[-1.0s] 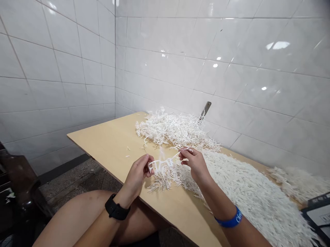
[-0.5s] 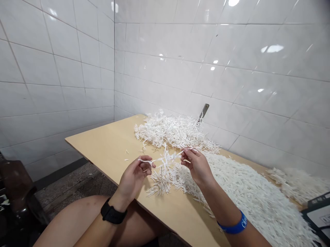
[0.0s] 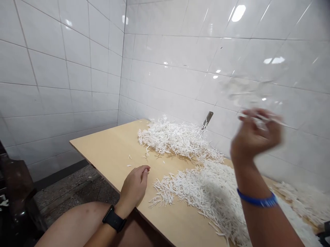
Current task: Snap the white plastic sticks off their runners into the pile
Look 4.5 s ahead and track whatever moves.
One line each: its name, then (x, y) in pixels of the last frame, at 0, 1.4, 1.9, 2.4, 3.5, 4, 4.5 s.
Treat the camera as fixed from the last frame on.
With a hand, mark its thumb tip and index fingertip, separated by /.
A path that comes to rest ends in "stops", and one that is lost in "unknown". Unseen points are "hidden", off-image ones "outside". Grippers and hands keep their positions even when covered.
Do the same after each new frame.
tangled bunch of white plastic runners with sticks: (174, 138) (171, 120) (172, 128) (172, 135) (167, 112) (174, 124) (180, 136)
left hand: (146, 170)/(150, 170) (143, 174)/(148, 176) (143, 173)/(149, 175) (144, 173)/(149, 175) (143, 173)/(148, 177) (143, 173)/(148, 175) (143, 172)/(148, 174)

